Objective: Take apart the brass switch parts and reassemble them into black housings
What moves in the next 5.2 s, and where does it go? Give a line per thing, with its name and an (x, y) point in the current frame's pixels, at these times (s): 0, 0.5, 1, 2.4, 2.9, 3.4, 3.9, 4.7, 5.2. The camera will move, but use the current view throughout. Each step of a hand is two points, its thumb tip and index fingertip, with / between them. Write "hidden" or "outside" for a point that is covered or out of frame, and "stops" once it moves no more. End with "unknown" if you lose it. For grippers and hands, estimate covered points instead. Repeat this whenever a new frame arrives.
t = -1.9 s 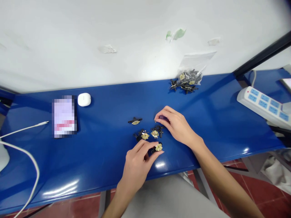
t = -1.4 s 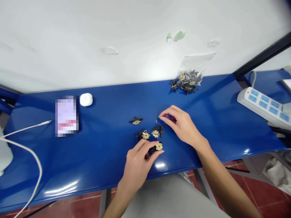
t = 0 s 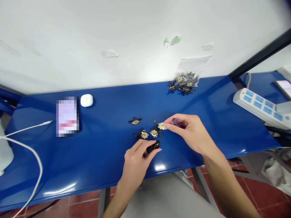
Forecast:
purple-handled screwdriver: (178, 123) (168, 109) (166, 110) (167, 112) (167, 112) (171, 114) (171, 146) (170, 142) (176, 134)
brass switch plate: (161, 126) (156, 114) (154, 114) (155, 117) stops
right hand: (164, 124)/(164, 126) (157, 111)/(157, 114) (157, 112)/(157, 112) (156, 116)/(156, 114) (155, 116)/(156, 114) (160, 116)/(159, 116) (163, 144)/(158, 147) (161, 143)/(160, 146) (164, 135)/(165, 138)

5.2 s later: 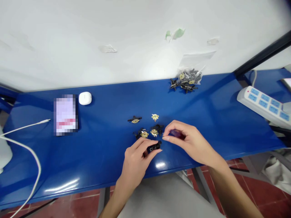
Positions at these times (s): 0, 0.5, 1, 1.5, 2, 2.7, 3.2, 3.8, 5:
purple-handled screwdriver: (176, 134) (171, 113) (167, 116) (166, 115) (169, 121) (169, 131) (172, 128) (172, 125) (170, 141)
black switch housing: (154, 147) (153, 147) (154, 146) (154, 146) (154, 146) (153, 142) (157, 137) (159, 132) (150, 137)
left hand: (159, 149)/(158, 145) (159, 150)/(158, 144) (159, 149)/(158, 143) (159, 149)/(158, 144) (160, 149)/(158, 144) (157, 146)/(155, 139) (154, 137)/(158, 131) (158, 130)/(164, 129) (150, 127)/(155, 141)
right hand: (164, 135)/(165, 138) (159, 115)/(159, 115) (159, 114)/(156, 117) (159, 114)/(155, 116) (156, 125)/(156, 124) (157, 145)/(155, 140) (160, 149)/(155, 134) (159, 139)/(160, 132) (158, 141)/(149, 139)

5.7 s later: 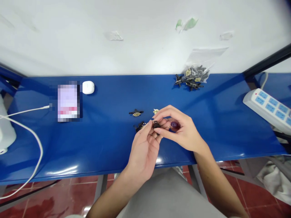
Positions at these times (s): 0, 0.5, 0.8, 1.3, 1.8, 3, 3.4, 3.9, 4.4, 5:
purple-handled screwdriver: (175, 125) (179, 119) (181, 117) (190, 115) (182, 125) (167, 103) (168, 104) (170, 104) (170, 105) (172, 106)
black switch housing: (156, 125) (162, 129) (168, 131) (177, 112) (155, 125) (156, 103) (155, 104) (157, 104) (156, 104) (158, 105)
small black switch rotor: hidden hidden hidden (149, 138) (142, 141) (152, 146) stops
left hand: (152, 121)/(159, 119) (160, 121)/(164, 121) (164, 122)/(169, 123) (154, 125)/(160, 125) (150, 122)/(157, 130) (156, 136)/(170, 141) stops
right hand: (156, 130)/(155, 122) (162, 126)/(164, 125) (167, 125)/(169, 126) (179, 105)/(179, 110) (162, 131)/(162, 131) (157, 105)/(156, 102) (159, 103)/(156, 103) (159, 105)/(157, 104) stops

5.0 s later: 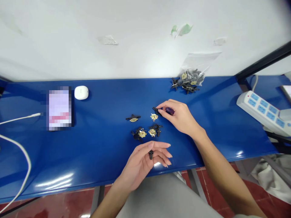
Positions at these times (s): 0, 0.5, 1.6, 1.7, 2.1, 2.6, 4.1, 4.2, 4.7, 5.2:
purple-handled screwdriver: (170, 111) (169, 111) (169, 112) (169, 112) (169, 112) (170, 111) (159, 139) (160, 138) (165, 132) (169, 132)
small black switch rotor: (151, 154) (151, 154) (151, 153) (151, 153) (151, 154) (145, 149) (143, 138) (143, 137) (147, 130) (148, 131)
left hand: (154, 143)/(169, 146) (154, 143)/(170, 147) (154, 142)/(169, 147) (154, 142)/(169, 147) (154, 142)/(169, 147) (146, 137)/(161, 139) (138, 126)/(152, 119) (138, 126)/(151, 119) (146, 128)/(154, 119) (145, 129)/(152, 131)
right hand: (159, 110)/(156, 110) (159, 110)/(156, 110) (159, 111)/(157, 109) (159, 111)/(157, 108) (159, 112)/(158, 107) (159, 112)/(158, 108) (145, 143)/(146, 137) (145, 143)/(146, 136) (152, 129)/(150, 131) (152, 132)/(150, 130)

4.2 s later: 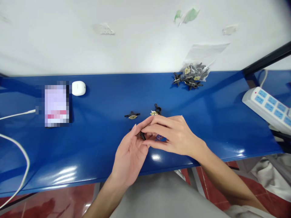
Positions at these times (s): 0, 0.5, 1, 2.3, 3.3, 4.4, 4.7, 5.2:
purple-handled screwdriver: (160, 137) (165, 131) (169, 131) (161, 101) (157, 97) (154, 97) (155, 99) (158, 98)
small black switch rotor: (142, 136) (146, 128) (147, 130) (150, 104) (149, 104) (146, 105) (148, 106) (150, 107)
left hand: (137, 124)/(151, 116) (145, 126)/(154, 117) (144, 127)/(151, 130) (155, 148)/(168, 157) (153, 146)/(166, 160) (153, 147)/(165, 159) stops
right hand: (144, 142)/(145, 134) (151, 128)/(149, 129) (151, 131)/(149, 128) (152, 106)/(149, 102) (150, 102)/(150, 103) (147, 103)/(147, 104) (149, 104)/(149, 106) (151, 104)/(150, 106)

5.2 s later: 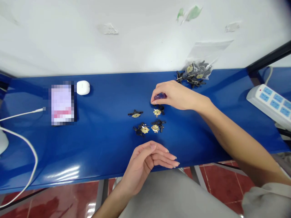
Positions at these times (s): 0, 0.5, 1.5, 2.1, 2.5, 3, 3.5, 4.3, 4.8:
purple-handled screwdriver: (160, 96) (161, 95) (161, 97) (161, 97) (161, 97) (165, 94) (163, 113) (158, 149) (156, 154)
left hand: (156, 142)/(168, 154) (155, 142)/(168, 153) (156, 143)/(169, 153) (156, 142)/(169, 153) (155, 142)/(169, 152) (150, 139)/(169, 146) (144, 131)/(165, 127) (142, 130)/(165, 127) (141, 131)/(165, 125)
right hand: (153, 102)/(153, 104) (154, 104)/(154, 102) (156, 105)/(154, 105) (156, 106)/(155, 105) (156, 106)/(155, 106) (157, 103)/(157, 102) (161, 147)/(155, 146) (155, 147)/(149, 148) (157, 147)/(148, 147)

